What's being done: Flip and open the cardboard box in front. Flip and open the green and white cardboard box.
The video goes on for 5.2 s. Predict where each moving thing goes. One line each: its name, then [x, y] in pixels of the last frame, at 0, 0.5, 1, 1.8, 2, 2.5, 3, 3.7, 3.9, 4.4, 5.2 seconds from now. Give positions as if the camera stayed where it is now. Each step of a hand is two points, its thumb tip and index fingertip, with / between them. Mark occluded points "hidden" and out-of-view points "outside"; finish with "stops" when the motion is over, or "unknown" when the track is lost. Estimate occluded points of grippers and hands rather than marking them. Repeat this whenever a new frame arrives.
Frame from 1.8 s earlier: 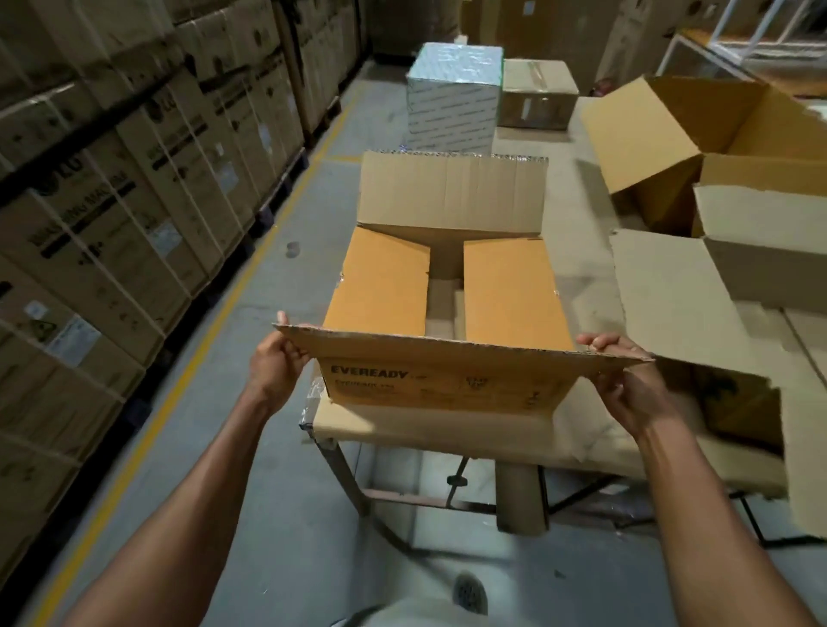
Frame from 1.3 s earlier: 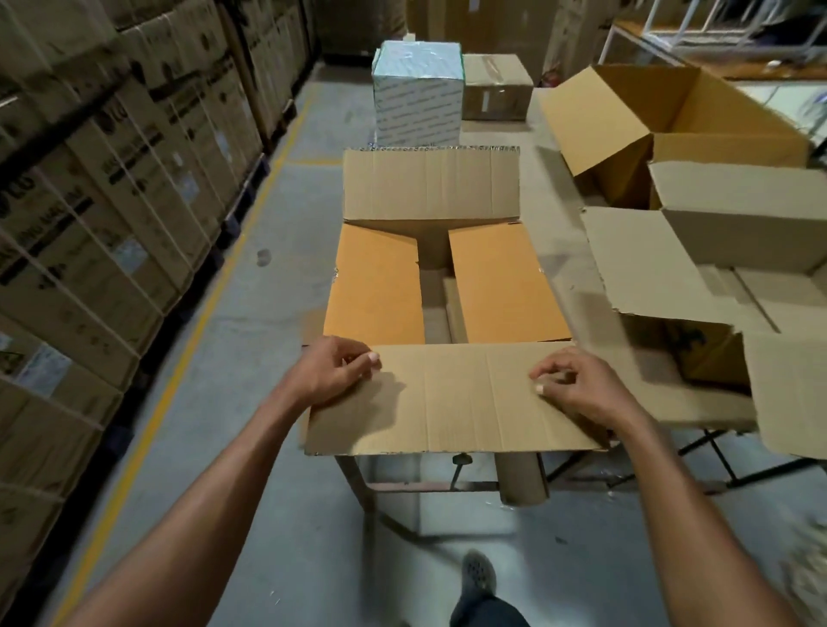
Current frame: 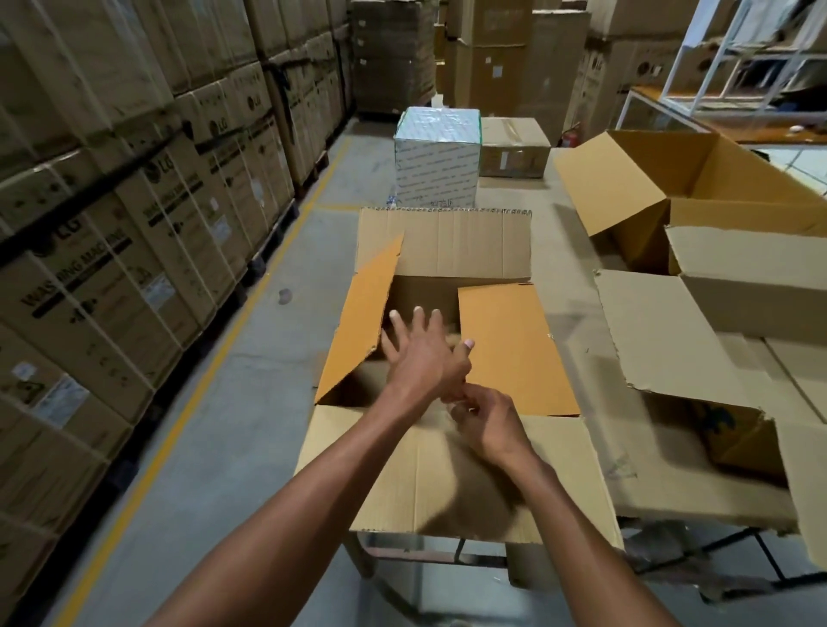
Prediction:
orange-brown Eveready cardboard box: [442, 362] [410, 362] [412, 366] [437, 359] [439, 359] [436, 365] [362, 84] stops
left hand: [465, 339]/[432, 310] [361, 388]/[326, 376] [363, 391]/[332, 382] [370, 387]/[341, 371] [371, 387]/[341, 372] [344, 378]/[335, 361] [187, 416]/[202, 396] [95, 388]/[106, 380] [127, 357]/[138, 351] [204, 252]/[212, 250] [338, 151]/[344, 152]
right hand: [456, 406]/[443, 398] [401, 395]/[421, 395] [405, 389]/[433, 386] [548, 396]/[589, 376] [547, 403]/[585, 386] [487, 379]/[511, 354] [278, 395]/[278, 378] [137, 386]/[149, 377] [165, 357]/[177, 354] [229, 263]/[237, 259] [364, 163]/[371, 163]

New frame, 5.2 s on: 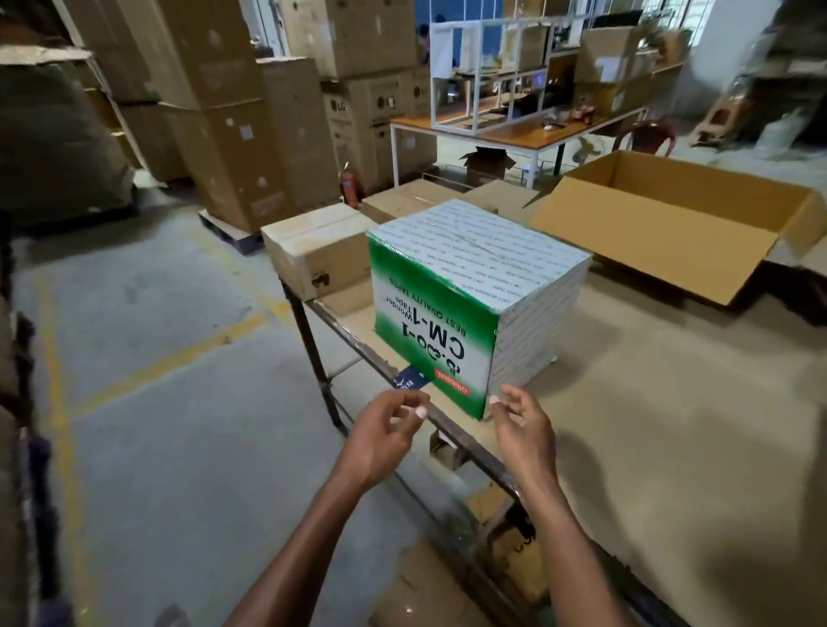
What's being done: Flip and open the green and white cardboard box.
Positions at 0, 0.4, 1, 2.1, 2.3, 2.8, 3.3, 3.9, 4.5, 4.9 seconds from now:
green and white CM-1 tape box: [476, 304] [476, 304] [468, 300] [559, 215] [567, 237] [563, 288] [551, 346] [541, 332] [536, 315] [542, 328]
left hand: [423, 407]/[429, 399] [444, 254]/[448, 250] [427, 208]/[415, 226] [432, 191]/[464, 216] [440, 205]/[469, 225] [442, 235]/[472, 252] [446, 300]/[457, 308] [467, 224]/[476, 225] [448, 214]/[454, 244] [512, 280]/[522, 290]
right hand: [496, 399]/[499, 387] [520, 272]/[540, 286] [529, 262]/[522, 286] [624, 298]/[626, 265] [652, 274]/[617, 267] [636, 325]/[639, 319] [607, 385]/[594, 373] [653, 287]/[656, 281] [641, 280]/[607, 287] [549, 294]/[541, 301]

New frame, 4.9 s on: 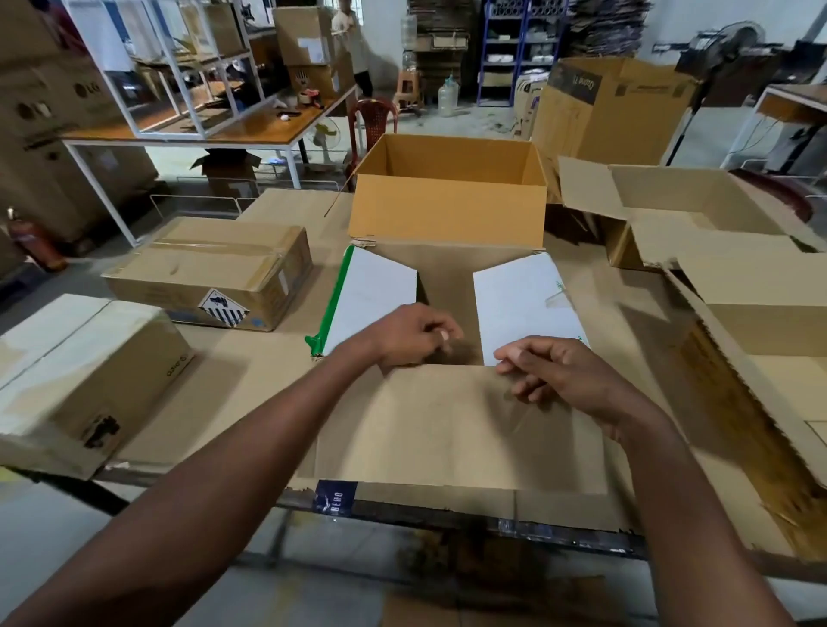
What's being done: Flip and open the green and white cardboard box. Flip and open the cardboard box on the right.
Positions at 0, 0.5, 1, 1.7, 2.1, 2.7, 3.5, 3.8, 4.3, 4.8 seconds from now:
green and white CM-1 tape box: [450, 356] [446, 347] [438, 352] [451, 356] [450, 360] [471, 381] [257, 383] stops
left hand: [439, 340]/[454, 347] [479, 342]/[469, 352] [363, 302]/[334, 291] [359, 320]/[331, 296] [337, 318]/[332, 307] [344, 346]/[363, 330] [257, 403]/[264, 383] [64, 469]/[84, 458] outside outside
right hand: [510, 350]/[498, 358] [478, 324]/[470, 327] [393, 348]/[402, 358] [412, 295]/[458, 283] [549, 327]/[592, 309] [617, 363]/[614, 361] [432, 365]/[436, 356] [185, 419]/[176, 406] [66, 407]/[65, 395] [57, 373]/[113, 363]

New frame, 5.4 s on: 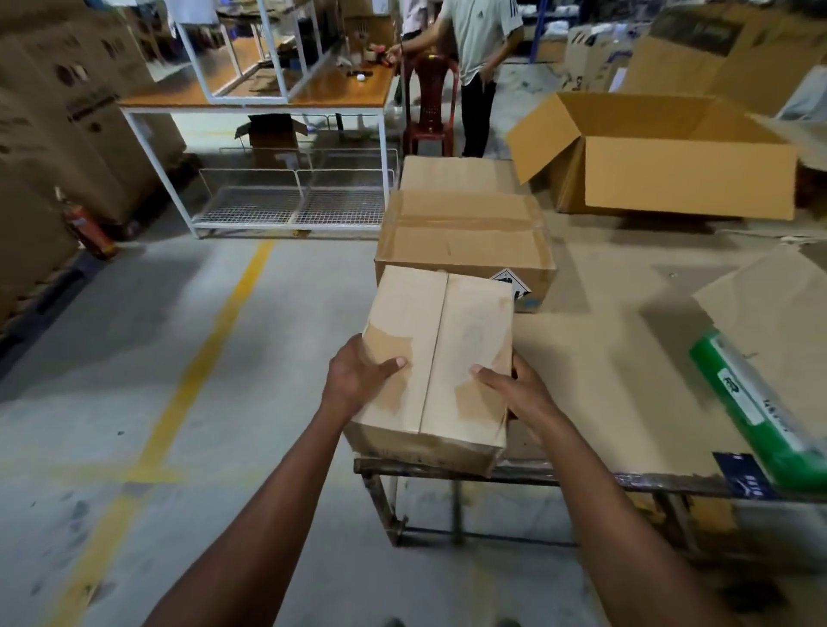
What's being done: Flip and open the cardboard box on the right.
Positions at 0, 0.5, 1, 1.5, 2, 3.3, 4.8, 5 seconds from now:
small pale cardboard box with torn patches: [434, 365] [471, 321] [479, 318] [527, 310] [499, 374] [488, 369] [511, 380] [516, 387]
left hand: [404, 355]/[372, 338] [405, 332]/[396, 317] [392, 320]/[424, 334] [436, 359]/[458, 351] [420, 416]/[443, 387] [458, 330]/[447, 306] [507, 346]/[488, 355] [508, 383]/[455, 413]
right hand: [473, 365]/[486, 348] [524, 361]/[561, 308] [609, 349]/[596, 340] [657, 369]/[643, 350] [573, 444]/[571, 420] [499, 392]/[491, 368] [612, 374]/[602, 374] [590, 358]/[571, 370]

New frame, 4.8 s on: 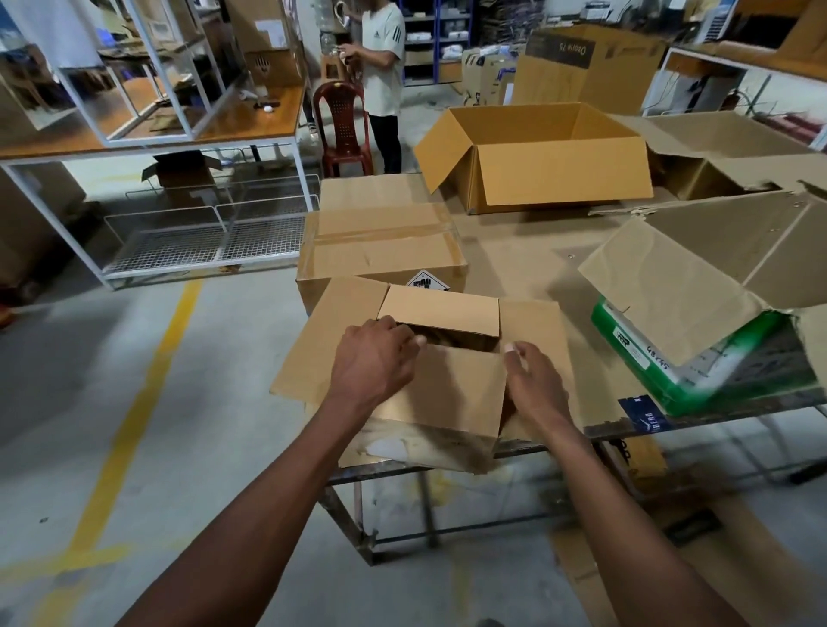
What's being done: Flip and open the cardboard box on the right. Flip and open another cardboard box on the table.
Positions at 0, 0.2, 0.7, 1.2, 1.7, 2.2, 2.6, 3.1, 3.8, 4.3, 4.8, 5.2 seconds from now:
small pale cardboard box with torn patches: [433, 368] [431, 371] [428, 386] [431, 384] [427, 388] [422, 393] [423, 394] [432, 372] stops
left hand: [415, 335]/[403, 347] [413, 365]/[370, 400] [427, 457]/[420, 414] [448, 415]/[432, 384] [454, 434]/[433, 459] [457, 438]/[430, 466] [445, 427]/[435, 422] [349, 410]/[335, 383] [108, 437]/[118, 424] [164, 295]/[172, 293] [276, 224]/[282, 225] [316, 212]/[328, 210]
right hand: [508, 343]/[505, 346] [485, 332]/[475, 346] [439, 391]/[438, 381] [451, 346]/[457, 307] [441, 341]/[444, 285] [435, 337]/[441, 297] [440, 339]/[444, 294] [395, 386]/[392, 361] [140, 414]/[142, 391] [215, 273]/[227, 256] [303, 243]/[318, 231] [334, 236]/[363, 246]

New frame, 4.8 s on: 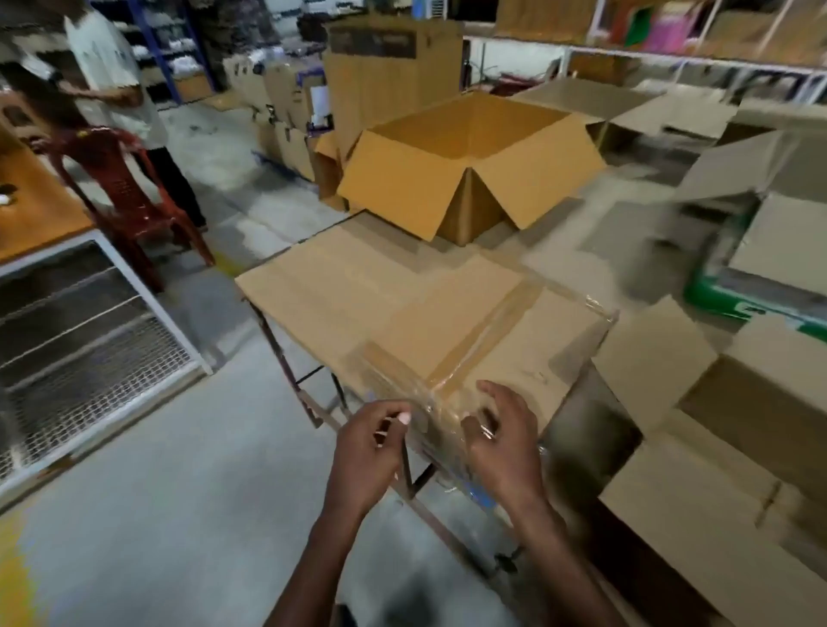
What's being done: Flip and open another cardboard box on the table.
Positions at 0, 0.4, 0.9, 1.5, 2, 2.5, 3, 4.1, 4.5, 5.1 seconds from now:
taped brown cardboard box with hazard label: [485, 362] [485, 360] [464, 329] [460, 316] [469, 285] [463, 235] [498, 247] [428, 328] [411, 316] [392, 315]
left hand: [404, 416]/[415, 410] [404, 351]/[411, 337] [405, 309]/[400, 283] [398, 265]/[406, 263] [396, 247]/[405, 234] [359, 204]/[390, 239] [374, 236]/[388, 232] [364, 351]/[402, 313] [334, 268]/[349, 247] [256, 276]/[268, 261]
right hand: [467, 417]/[473, 384] [471, 373]/[515, 364] [467, 333]/[535, 326] [493, 305]/[506, 310] [498, 283]/[514, 282] [472, 293]/[513, 259] [526, 311]/[501, 290] [442, 364]/[461, 359] [364, 357]/[417, 332] [411, 350]/[434, 345]

